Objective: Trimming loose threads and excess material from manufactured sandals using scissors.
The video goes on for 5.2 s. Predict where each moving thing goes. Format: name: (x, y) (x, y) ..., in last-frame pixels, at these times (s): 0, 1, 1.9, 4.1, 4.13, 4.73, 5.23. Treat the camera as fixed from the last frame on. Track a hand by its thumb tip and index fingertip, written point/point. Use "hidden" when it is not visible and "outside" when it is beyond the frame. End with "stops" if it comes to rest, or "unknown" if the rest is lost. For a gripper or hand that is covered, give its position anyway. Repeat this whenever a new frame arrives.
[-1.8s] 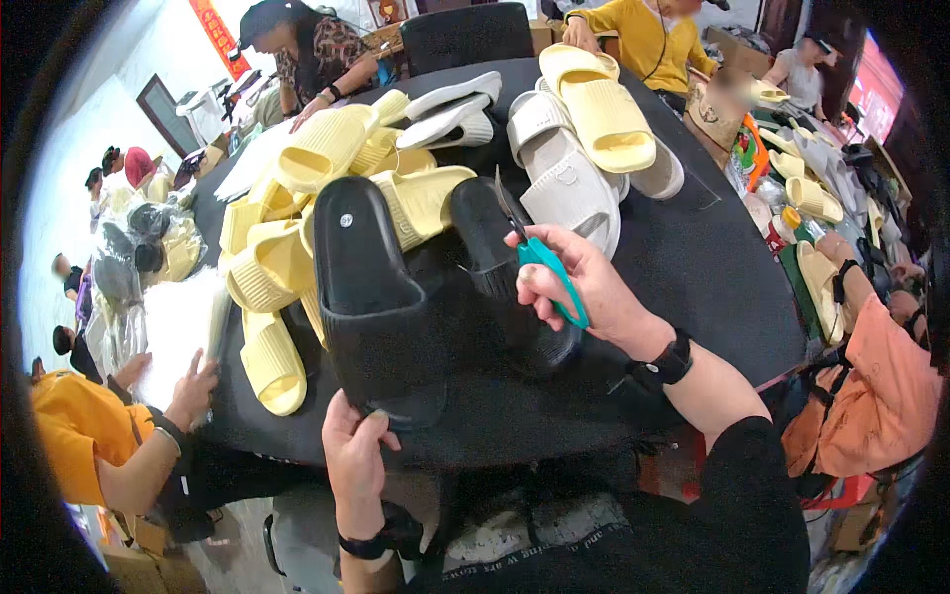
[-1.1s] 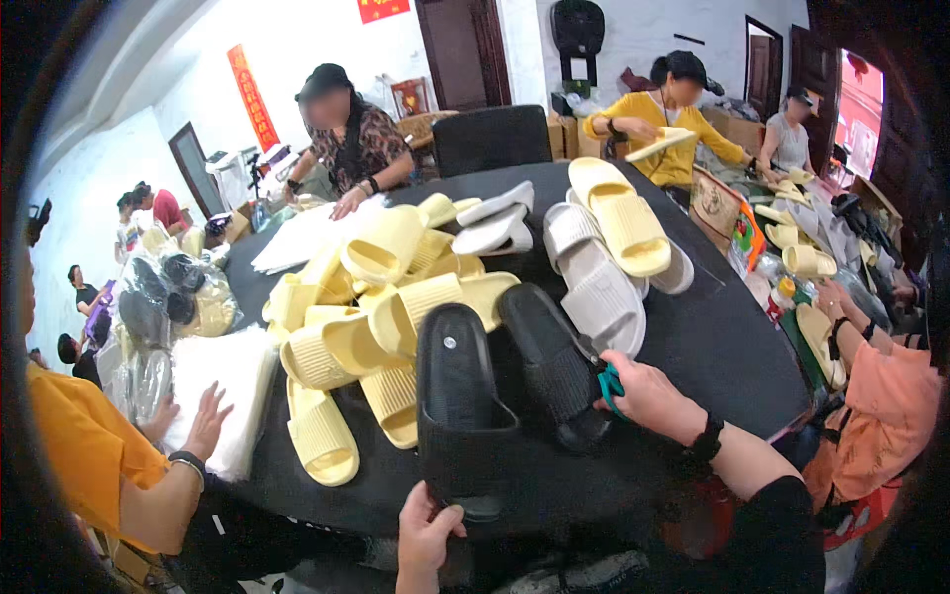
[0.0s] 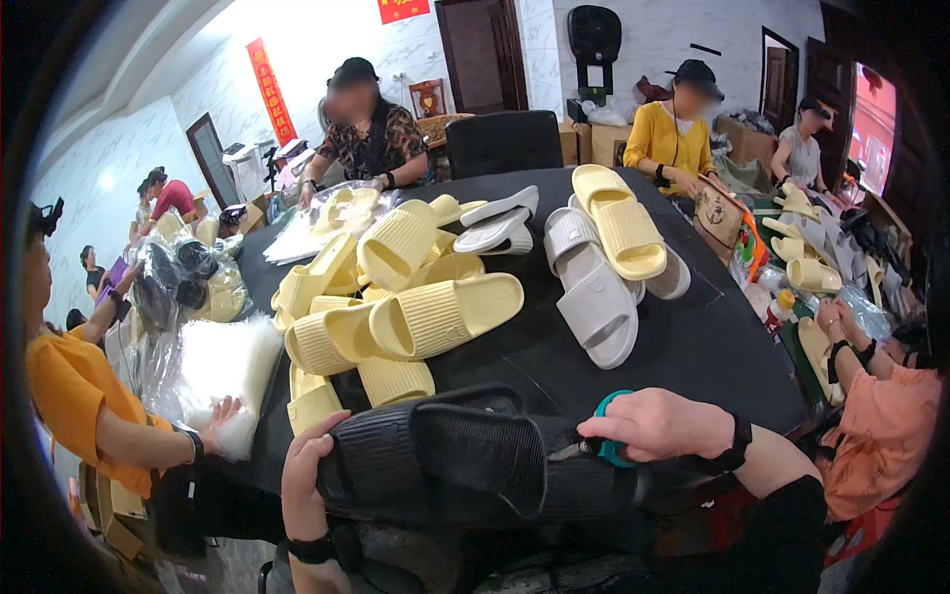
teal-handled scissors: (598, 438) (647, 415) (667, 312) (457, 270) (457, 269) (485, 204) (506, 281)
black slide sandal: (408, 445) (526, 384) (617, 297) (600, 248) stops
black slide sandal: (534, 463) (589, 440) (633, 321) (611, 265) stops
yellow slide sandal: (401, 242) (401, 242) (401, 242) (401, 242) (401, 242) (436, 319) (457, 400)
yellow slide sandal: (442, 316) (442, 316) (442, 316) (432, 328) (432, 328) (508, 347) (545, 413)
left hand: (323, 443)/(345, 416) (371, 391)/(380, 382) (401, 468)/(401, 457) (404, 468)/(406, 461) (404, 468)/(406, 461) (402, 465)/(405, 457) (415, 436)/(410, 405)
right hand: (615, 440)/(586, 423) (643, 429)/(638, 390) (665, 319)/(669, 291) (442, 278)/(449, 261) (443, 277)/(449, 262) (467, 218)/(460, 204) (502, 313)/(474, 284)

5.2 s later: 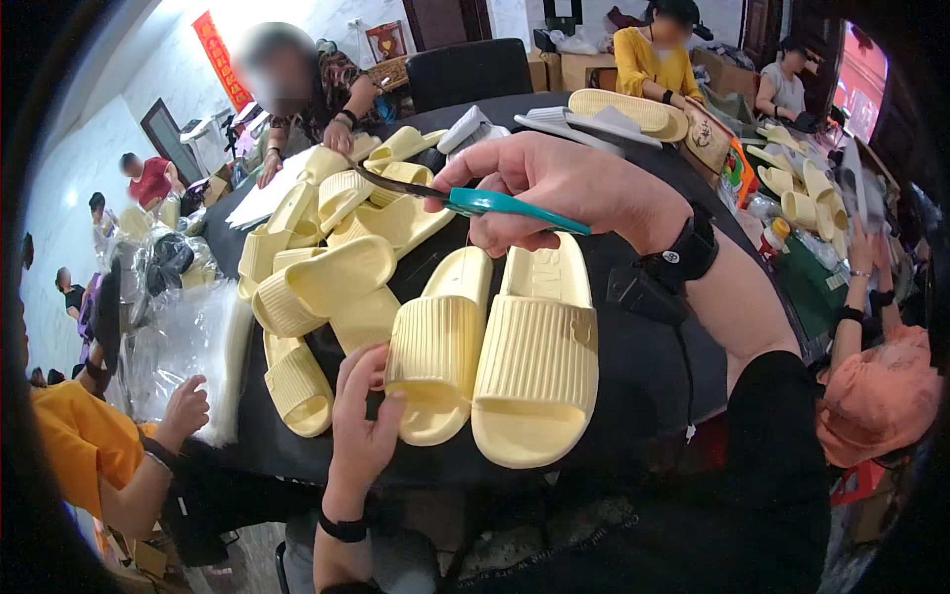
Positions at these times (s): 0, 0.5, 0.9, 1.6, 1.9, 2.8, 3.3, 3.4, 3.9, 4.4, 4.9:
teal-handled scissors: (478, 202) (564, 221) (624, 287) (628, 412) (613, 438) (616, 386) (598, 367) (606, 363) (642, 360) (640, 342) (662, 364)
yellow slide sandal: (436, 346) (500, 349) (500, 349) (500, 349) (500, 349) (500, 349) (500, 349) (500, 349) (498, 352) (495, 359) (435, 372)
yellow slide sandal: (536, 352) (577, 329) (577, 329) (577, 329) (577, 329) (577, 329) (577, 329) (577, 329) (580, 330) (588, 326) (581, 376)
left hand: (396, 392)/(386, 359) (473, 363)/(474, 327) (550, 394)/(549, 362) (521, 391)/(525, 395) (513, 385)/(520, 391) (337, 490)/(341, 492) (334, 507)/(323, 494) (334, 489)/(327, 472) (495, 421)/(450, 369) (456, 410)/(435, 358) (370, 382)/(367, 360)
right hand: (475, 240)/(440, 210) (552, 247)/(538, 219) (613, 305)/(590, 291) (624, 434)/(592, 415) (615, 451)/(582, 449) (609, 402)/(583, 390) (591, 388)/(566, 373) (599, 387)/(584, 361) (631, 376)/(637, 340) (643, 351)/(637, 317) (669, 371)/(649, 349)

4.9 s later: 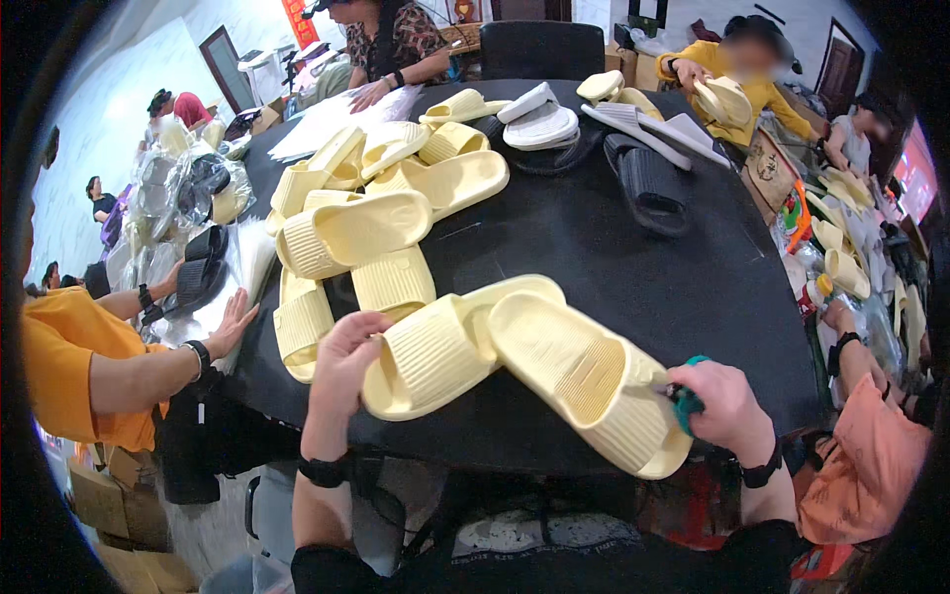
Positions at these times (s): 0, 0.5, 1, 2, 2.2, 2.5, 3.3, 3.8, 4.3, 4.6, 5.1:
teal-handled scissors: (681, 395) (657, 424) (751, 370) (696, 332) (614, 339) (536, 318) (491, 294) (502, 330) (511, 327) (507, 321) (540, 309)
yellow slide sandal: (450, 346) (466, 391) (604, 231) (729, 253) stops
yellow slide sandal: (597, 385) (597, 444) (671, 344) (726, 290) stops
black slide sandal: hidden hidden hidden (429, 383) (429, 383) (429, 383) (429, 383) (429, 383) (429, 383) (429, 383) (407, 406)
left hand: (381, 341)/(383, 318) (436, 330)/(447, 314) (369, 300)/(375, 285) (419, 340)/(394, 286) (418, 324)/(406, 267) (421, 289)/(427, 257) (391, 305)/(399, 290) (309, 328)/(308, 316) (265, 446)/(267, 438) (338, 476)/(333, 465) (352, 477)/(362, 446)
right hand: (686, 404)/(674, 377) (652, 432)/(642, 407) (732, 364)/(752, 334) (677, 347)/(691, 300) (594, 375)/(589, 320) (515, 335)/(506, 319) (469, 302)/(468, 309) (486, 348)/(489, 316) (491, 344)/(493, 312) (493, 338)/(496, 306) (522, 323)/(524, 293)

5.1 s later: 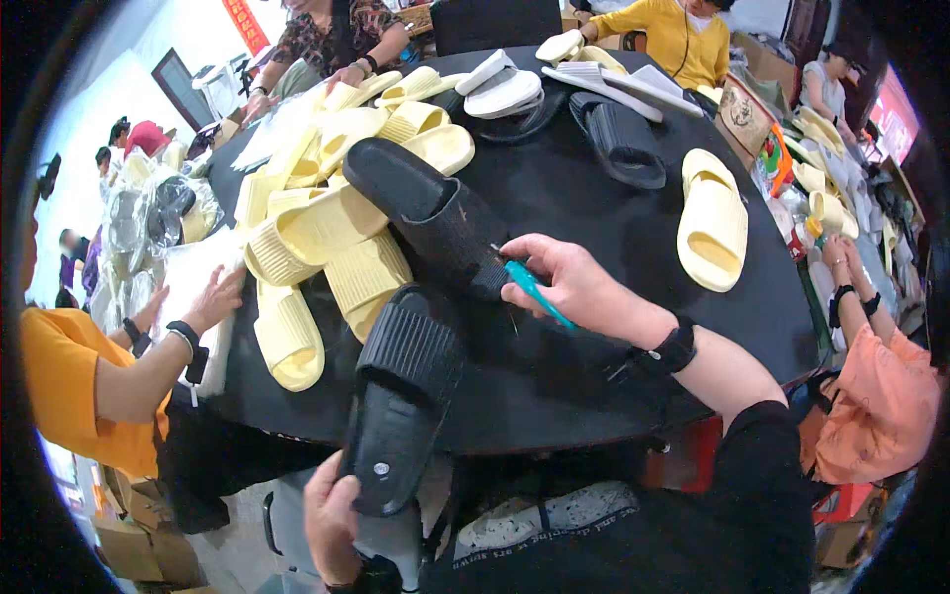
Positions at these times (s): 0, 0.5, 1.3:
teal-handled scissors: (522, 278) (558, 263) (571, 263)
black slide sandal: (401, 398) (406, 330) (428, 336)
left hand: (358, 480)/(363, 446) (308, 282)/(319, 256) (421, 274)/(418, 222)
right hand: (506, 295)/(504, 263) (545, 276)/(532, 266) (558, 268)/(545, 264)

